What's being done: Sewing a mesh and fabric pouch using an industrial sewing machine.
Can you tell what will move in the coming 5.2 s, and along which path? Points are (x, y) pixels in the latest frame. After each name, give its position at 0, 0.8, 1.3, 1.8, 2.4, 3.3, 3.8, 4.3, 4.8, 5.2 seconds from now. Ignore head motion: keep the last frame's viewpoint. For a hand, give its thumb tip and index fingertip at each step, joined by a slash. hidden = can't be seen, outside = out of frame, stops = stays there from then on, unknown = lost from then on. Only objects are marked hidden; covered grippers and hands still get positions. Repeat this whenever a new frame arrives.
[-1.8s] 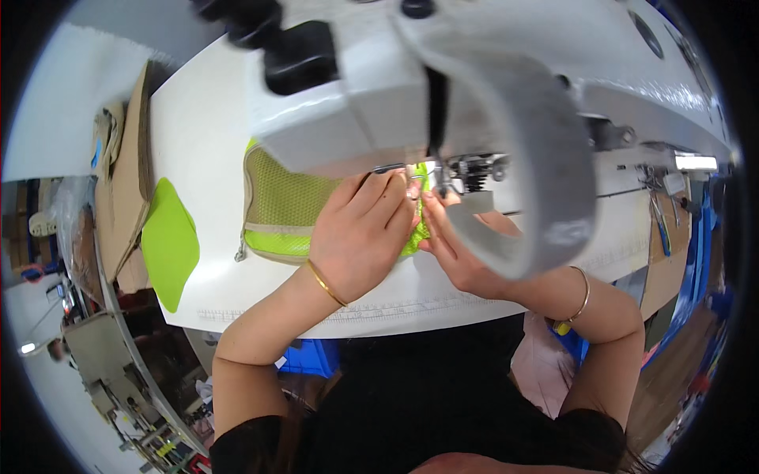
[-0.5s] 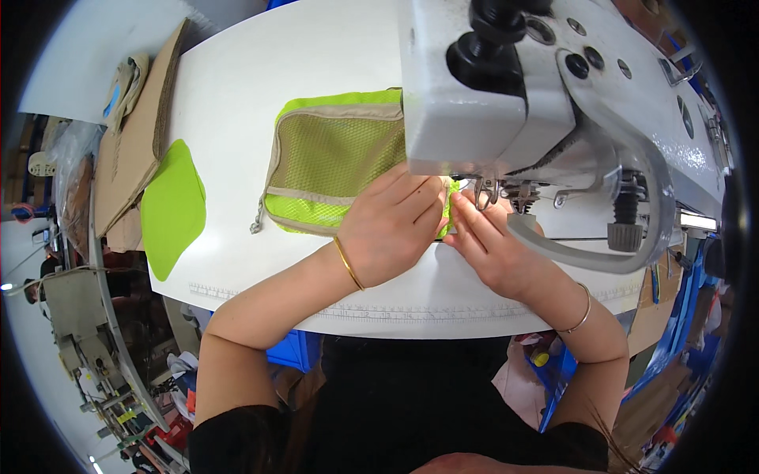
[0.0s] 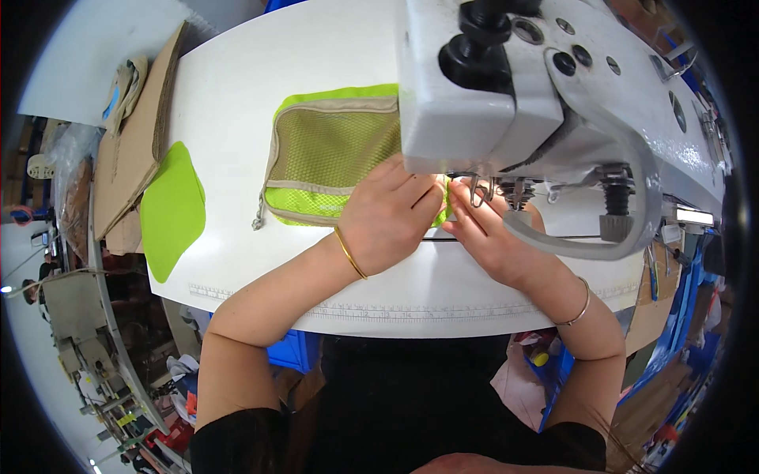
green mesh pouch with sewn backing: (351, 154) (354, 139) (289, 255) (354, 241) (372, 271) (408, 306) (429, 340) (418, 320) (370, 265) (394, 245)
left hand: (428, 214)/(431, 199) (440, 179)/(437, 168) (352, 310)/(344, 309) (387, 359)/(385, 353) (345, 325)/(346, 279) (384, 354)/(390, 326) (343, 350)/(374, 316) (303, 314)/(358, 296) (253, 270)/(276, 244) (286, 277)/(291, 264)
right hand: (456, 226)/(460, 203) (452, 208)/(462, 178) (407, 220)/(404, 211) (445, 217)/(422, 224) (485, 244)/(453, 245) (496, 300)/(483, 275) (496, 312)/(485, 319) (498, 261)/(477, 266) (484, 246)/(450, 239) (503, 246)/(478, 242)

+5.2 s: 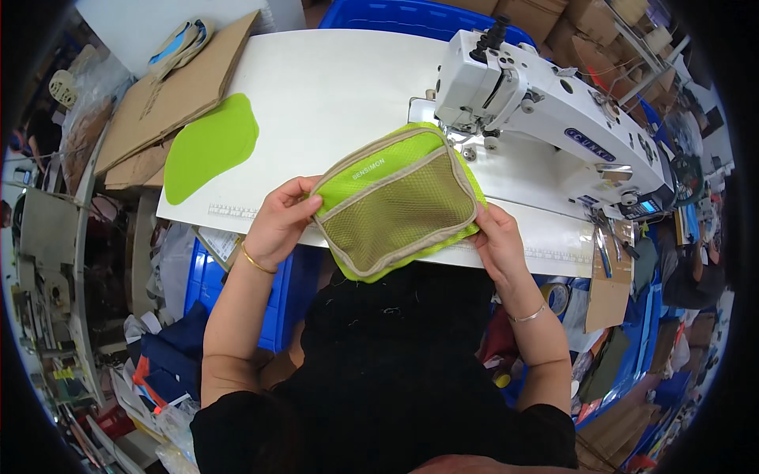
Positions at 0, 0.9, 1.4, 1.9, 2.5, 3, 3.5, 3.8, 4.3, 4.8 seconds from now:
green mesh pouch with sewn backing: (397, 204) (404, 29) hidden hidden hidden hidden hidden hidden hidden hidden
lime green fabric panel: (211, 147) (211, 147) (211, 147) (211, 147) (211, 147) (211, 147) (208, 149) (266, 177) (357, 198) (393, 209)
pile of beige and blue pouch pieces: (181, 47) (181, 47) (181, 47) (178, 47) (177, 47) (179, 61) (180, 70) stops
left hand: (319, 198)/(323, 191) (327, 94)/(324, 96) (185, 98)/(181, 97) (206, 61)/(201, 49) (216, 57)/(202, 61) (228, 77)/(205, 90) (243, 168)/(229, 151) (305, 201)/(290, 176) (383, 259)/(383, 214) (402, 272)/(405, 243)
right hand: (480, 203)/(461, 202) (473, 228)/(467, 226) (365, 252)/(354, 209) (349, 258)/(334, 218) (346, 255)/(331, 216) (339, 250)/(333, 206) (336, 240)/(331, 197) (343, 233)/(342, 192) (454, 231)/(457, 222) (444, 229)/(438, 205)

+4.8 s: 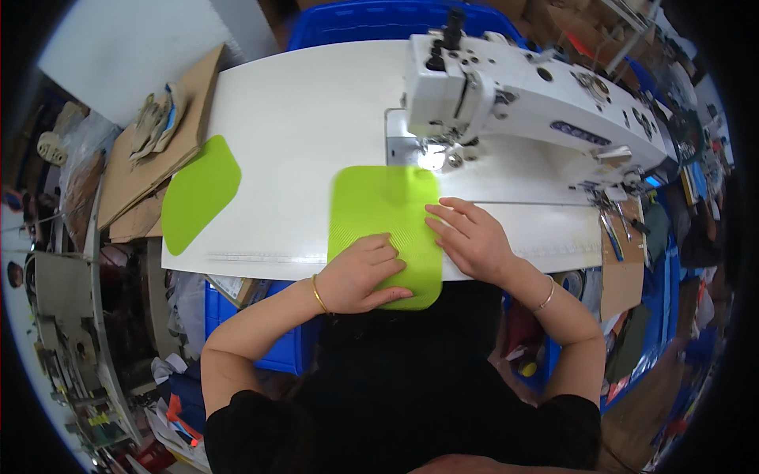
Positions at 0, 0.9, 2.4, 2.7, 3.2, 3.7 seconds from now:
lime green fabric panel: (385, 235) (392, 235) (383, 203) stops
beige and green zippered mesh pouch top: hidden (156, 123) (353, 266) (381, 207) (320, 211) (346, 181)
left hand: (405, 293)/(404, 263) (165, 114)/(154, 120) (342, 198)/(356, 193) (368, 244)/(380, 176) (284, 196)/(302, 163) (336, 236)/(360, 221)
right hand: (442, 243)/(432, 221) (428, 270)/(424, 243) (382, 208)/(346, 219) (410, 181)/(372, 169) (325, 257)/(306, 230) (396, 181)/(370, 163)

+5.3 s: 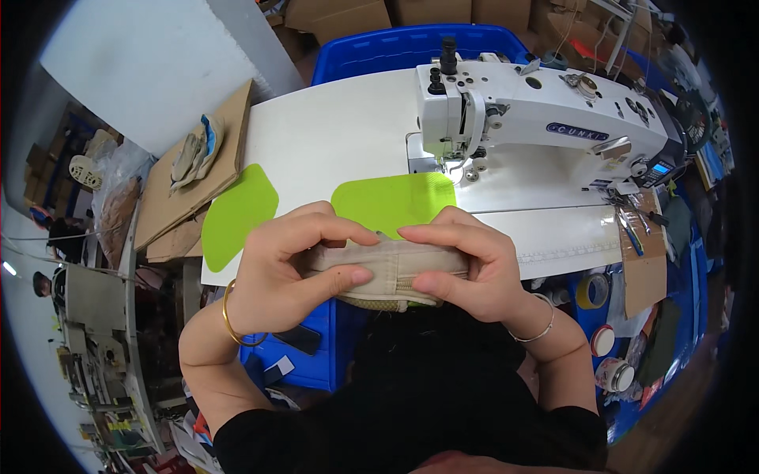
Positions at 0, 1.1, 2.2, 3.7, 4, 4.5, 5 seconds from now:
lime green fabric panel: (394, 211) (394, 211) (394, 211) (386, 192) stops
beige and green zippered mesh pouch top: (382, 270) (353, 193) (332, 194) (364, 196) (369, 198) stops
left hand: (366, 283)/(365, 246) (362, 169)/(366, 154) (353, 210)/(361, 201) (414, 226)/(417, 215) (420, 234)/(424, 220) (426, 232)/(424, 223) (426, 223)/(426, 217)
right hand: (414, 287)/(402, 236) (380, 196)/(374, 199) (375, 172)/(370, 179) (447, 251)/(445, 223) (446, 252)/(441, 225) (445, 254)/(442, 225) (445, 239)/(442, 209)

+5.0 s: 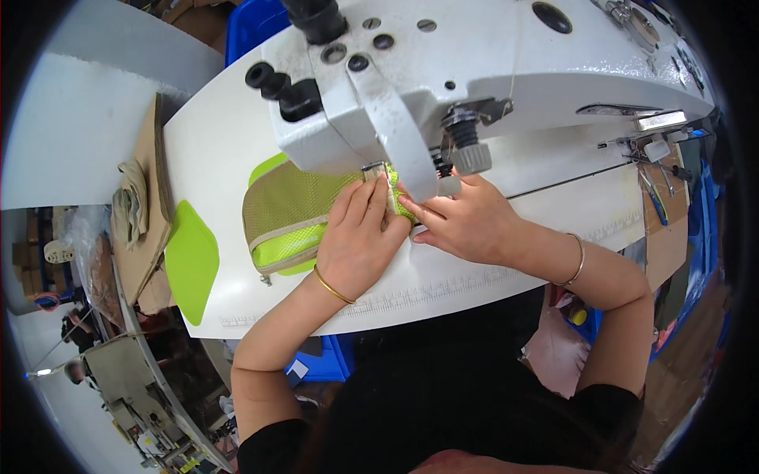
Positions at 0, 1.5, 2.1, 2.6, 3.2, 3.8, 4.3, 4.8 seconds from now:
lime green fabric panel: (332, 213) (339, 179) (339, 179) (335, 171) stops
beige and green zippered mesh pouch top: (314, 216) (316, 182) (316, 184) (318, 183) stops
left hand: (391, 227)/(389, 221) (403, 206)/(400, 187) stops
right hand: (420, 240)/(409, 203) (428, 225)/(426, 204) (431, 231)/(433, 217) (435, 178)/(427, 160) (436, 174)/(438, 164) (440, 202)/(423, 183) (449, 202)/(430, 185) (459, 201)/(439, 188)

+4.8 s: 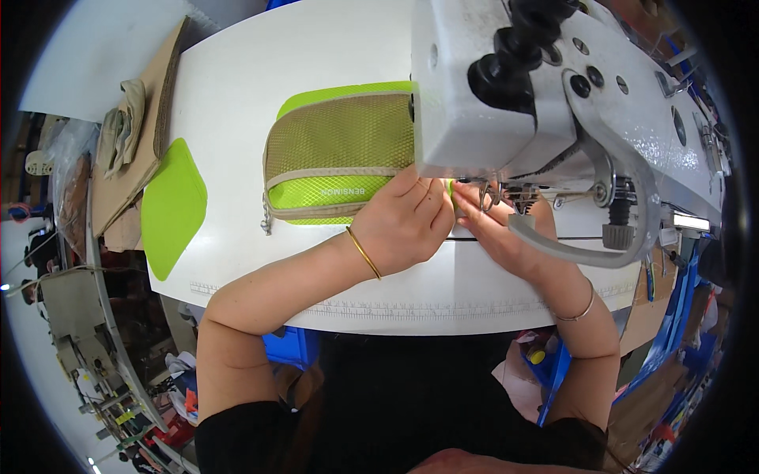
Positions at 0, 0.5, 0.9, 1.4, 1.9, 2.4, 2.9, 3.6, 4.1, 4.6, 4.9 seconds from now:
lime green fabric panel: (362, 154) (362, 156) (361, 155) (362, 170) (365, 168) (363, 151) (356, 153) (347, 165) (347, 182) (343, 175) (341, 175)
beige and green zippered mesh pouch top: (346, 158) (348, 158) (346, 156) (344, 166) (347, 168) (349, 154) (342, 146) (337, 137) (337, 159) (340, 131) (342, 133)
left hand: (432, 221)/(438, 198) (428, 219)/(434, 199) (428, 215)/(434, 192) (405, 211)/(419, 191) (420, 220)/(431, 201) (429, 221)/(437, 208) (424, 198)/(431, 186) (423, 175)/(417, 161) (420, 181)/(422, 166) (424, 170)/(418, 164) (424, 188)/(427, 177)
right hand: (476, 221)/(463, 202) (470, 221)/(461, 203) (460, 213)/(458, 204) (452, 237)/(448, 219) (451, 238)/(454, 229) (457, 229)/(450, 209) (467, 207)/(465, 202) (322, 277)/(337, 232) (436, 221)/(444, 194) (444, 223)/(449, 187) (447, 224)/(448, 179)

